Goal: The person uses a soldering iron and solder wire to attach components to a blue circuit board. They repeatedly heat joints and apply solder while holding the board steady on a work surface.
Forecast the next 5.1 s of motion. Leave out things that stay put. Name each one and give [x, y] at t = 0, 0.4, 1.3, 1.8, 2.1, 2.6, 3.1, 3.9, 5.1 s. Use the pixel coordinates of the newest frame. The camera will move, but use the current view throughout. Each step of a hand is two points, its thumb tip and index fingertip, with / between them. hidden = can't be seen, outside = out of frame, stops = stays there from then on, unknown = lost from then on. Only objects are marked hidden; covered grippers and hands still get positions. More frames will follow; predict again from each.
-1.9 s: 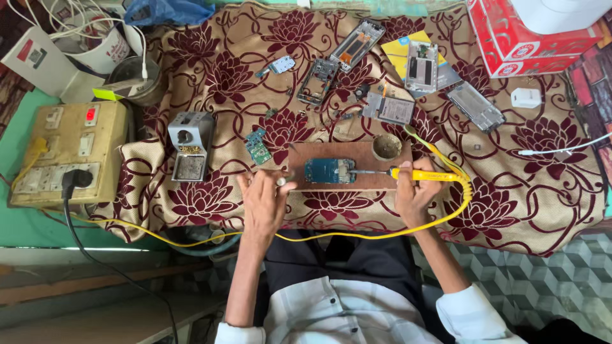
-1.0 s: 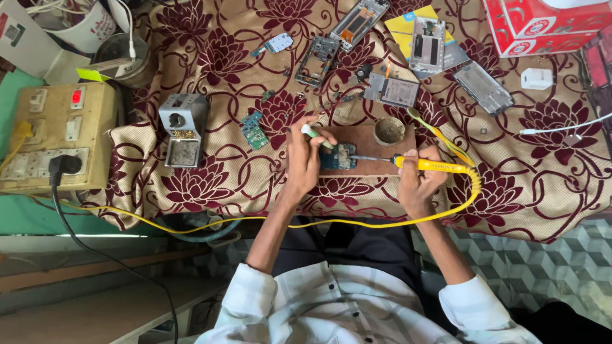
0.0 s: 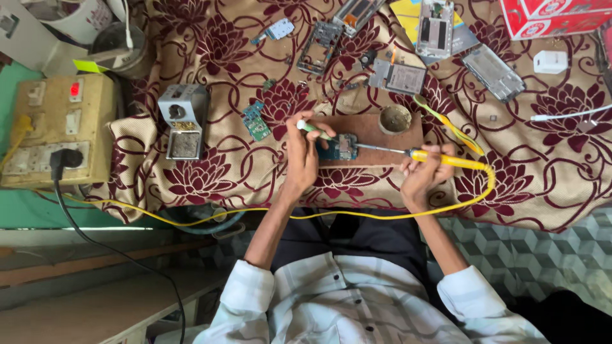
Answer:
yellow soldering iron: [423, 156] [421, 150] [423, 166] [412, 166] [412, 166] [411, 166] [417, 167] [448, 153] [420, 163]
green screwdriver with white cap: [313, 130] [311, 138] [301, 136] [305, 135] [304, 131] [313, 126] [310, 134] [308, 135] [304, 134]
left hand: [310, 126]/[309, 111] [308, 135]/[309, 127] [291, 130]/[295, 122] [295, 129]/[298, 122] [290, 123]/[294, 117] [299, 124]/[305, 118] [302, 129]/[305, 123] [305, 136]/[305, 130] [296, 129]/[299, 122]
right hand: [437, 144]/[428, 149] [435, 139]/[428, 148] [435, 157]/[428, 158] [420, 159]/[416, 160] [421, 158]/[420, 164] [420, 164]/[418, 166] [429, 162]/[421, 162] [461, 153]/[458, 153] [434, 156]/[429, 155]

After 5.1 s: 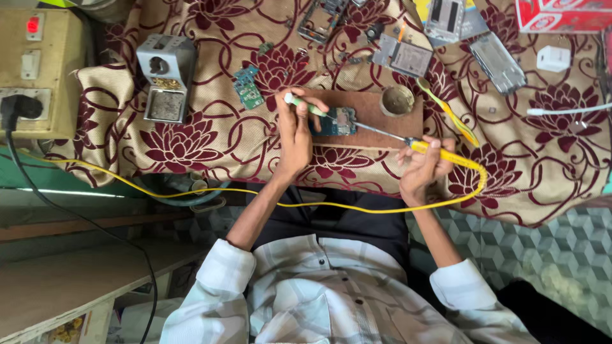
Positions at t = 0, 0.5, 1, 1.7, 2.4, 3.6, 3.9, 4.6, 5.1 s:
left hand: [300, 100]/[303, 92] [307, 105]/[308, 95] [310, 107]/[310, 99] [311, 106]/[309, 99] [312, 109]/[311, 101] [314, 109]/[312, 103] [312, 110]/[310, 104] [313, 110]/[311, 105] [307, 112]/[306, 106]

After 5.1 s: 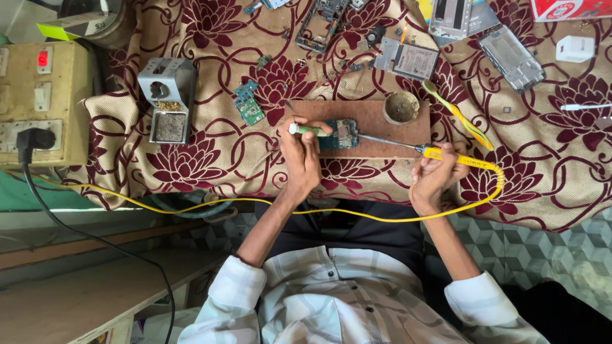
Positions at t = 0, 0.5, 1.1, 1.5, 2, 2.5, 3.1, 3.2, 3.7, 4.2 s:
green screwdriver with white cap: [309, 130] [315, 134] [310, 131] [313, 131] [317, 131] [320, 131] [320, 130] stops
right hand: [450, 144]/[439, 151] [455, 143]/[444, 151] [453, 141]/[443, 152] [454, 138]/[447, 147] [453, 139]/[443, 148] [454, 138]/[440, 148] [447, 137]/[437, 149] [444, 139]/[436, 148] [446, 143]/[440, 154] [421, 139]/[426, 152]

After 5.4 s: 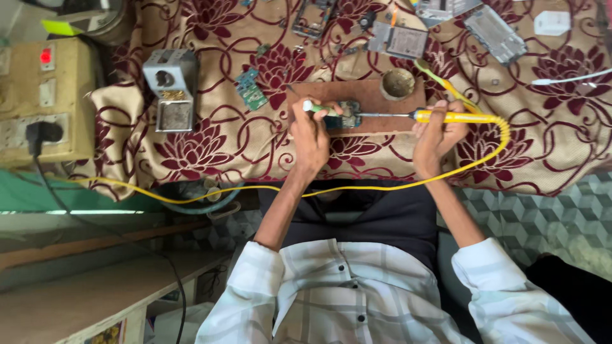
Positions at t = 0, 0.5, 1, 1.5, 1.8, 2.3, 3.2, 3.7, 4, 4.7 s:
right hand: [442, 101]/[437, 116] [442, 100]/[431, 111] [441, 101]/[430, 115] [438, 100]/[431, 116] [454, 106]/[439, 115] [442, 111]/[432, 117] [435, 106]/[430, 123] [449, 113]/[430, 119] [443, 113]/[431, 121] [441, 117]/[426, 127]

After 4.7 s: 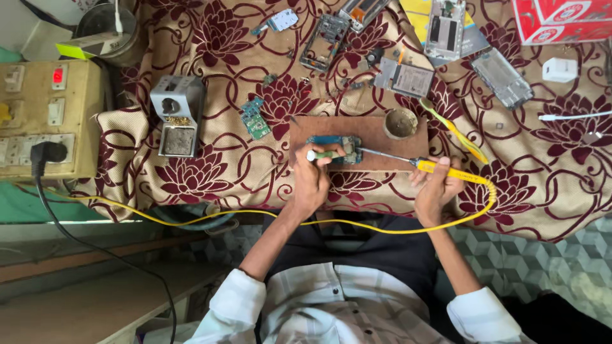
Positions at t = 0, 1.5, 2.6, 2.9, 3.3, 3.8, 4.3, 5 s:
yellow soldering iron: [428, 166] [432, 166] [454, 161] [458, 154] [457, 150] [439, 155] [431, 165] [425, 161]
left hand: [319, 157]/[319, 148] [320, 166]/[321, 157] [322, 165]/[323, 161] stops
right hand: [445, 159]/[429, 166] [450, 159]/[435, 160] [473, 167]/[460, 159] [471, 151]/[469, 156] [466, 149]/[464, 145] [457, 153]/[442, 149] [447, 161]/[436, 160] [438, 160]/[428, 160]

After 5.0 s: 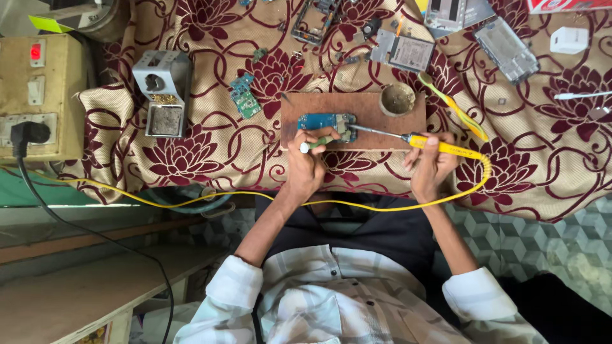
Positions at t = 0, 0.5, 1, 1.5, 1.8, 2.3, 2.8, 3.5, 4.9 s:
yellow soldering iron: [420, 141] [425, 146] [425, 145] [423, 147] [420, 146] [433, 146] [429, 147] stops
right hand: [433, 139]/[423, 141] [440, 141]/[429, 143] [440, 139]/[429, 140] [434, 142]/[428, 144] [431, 140]/[423, 146] [454, 138]/[441, 139] [446, 139]/[436, 142] [441, 136]/[433, 144] [442, 134]/[433, 141]

